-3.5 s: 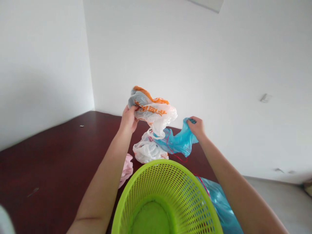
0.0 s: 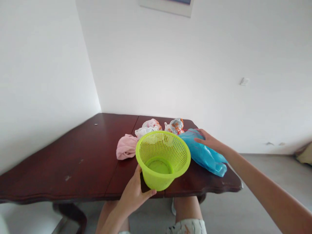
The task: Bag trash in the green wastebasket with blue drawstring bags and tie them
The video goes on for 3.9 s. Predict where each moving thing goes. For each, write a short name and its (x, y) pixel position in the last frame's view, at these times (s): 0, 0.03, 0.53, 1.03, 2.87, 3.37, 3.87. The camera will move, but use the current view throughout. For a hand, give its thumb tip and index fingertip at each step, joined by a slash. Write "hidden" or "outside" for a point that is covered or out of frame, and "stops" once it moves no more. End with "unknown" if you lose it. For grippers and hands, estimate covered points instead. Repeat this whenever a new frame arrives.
green plastic wastebasket: (162, 160) (162, 160) (160, 153) stops
blue drawstring bag: (194, 143) (194, 142) (198, 154) (192, 159) hidden outside outside
blue drawstring bag: (210, 158) (211, 159) (213, 162) (212, 174) (206, 161) stops
left hand: (154, 189)/(143, 162) (154, 189)/(143, 163) (147, 189)/(142, 190) (209, 200)/(206, 184) unknown

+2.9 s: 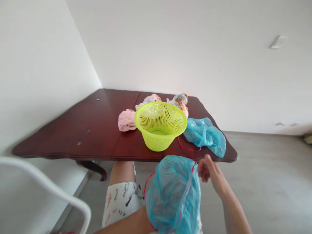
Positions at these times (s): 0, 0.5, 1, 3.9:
blue drawstring bag: hidden (181, 199) (186, 216) (159, 108)
right hand: (203, 157)/(199, 171) (209, 169)/(202, 163) outside (164, 112)/(166, 111)

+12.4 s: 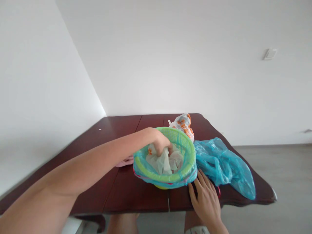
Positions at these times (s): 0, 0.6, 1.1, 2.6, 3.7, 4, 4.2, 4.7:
blue drawstring bag: (165, 158) (165, 158) (165, 157) (166, 139) (165, 153) (166, 146) (167, 156) (172, 163)
left hand: (160, 158)/(171, 157) (127, 168)/(129, 166) (137, 173)/(140, 173) (142, 124)/(142, 128) (123, 180)/(124, 175) unknown
right hand: (190, 184)/(190, 173) (192, 184)/(191, 174) (198, 174)/(194, 173) (189, 128)/(191, 130) (187, 152)/(195, 155) (192, 147)/(194, 147) (198, 146)/(201, 145) (192, 159)/(207, 159)

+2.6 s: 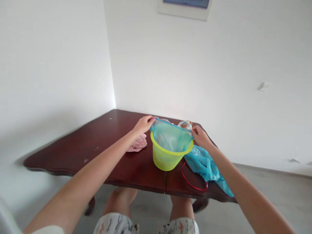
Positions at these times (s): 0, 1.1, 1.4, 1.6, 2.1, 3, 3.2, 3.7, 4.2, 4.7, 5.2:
blue drawstring bag: (171, 136) (173, 142) (171, 140) (174, 144) (178, 148) (181, 148) (181, 148) (180, 141) (174, 133) (177, 131) (177, 136)
left hand: (156, 119)/(154, 123) (150, 147)/(148, 147) unknown
right hand: (191, 130)/(193, 132) (188, 145)/(194, 149) (192, 144)/(194, 144) (197, 143)/(199, 143) (192, 149)/(203, 150) (191, 144)/(193, 147) (203, 135)/(199, 139) (232, 126)/(230, 119) (225, 129)/(232, 116) (228, 126)/(243, 116) (230, 127)/(227, 121)

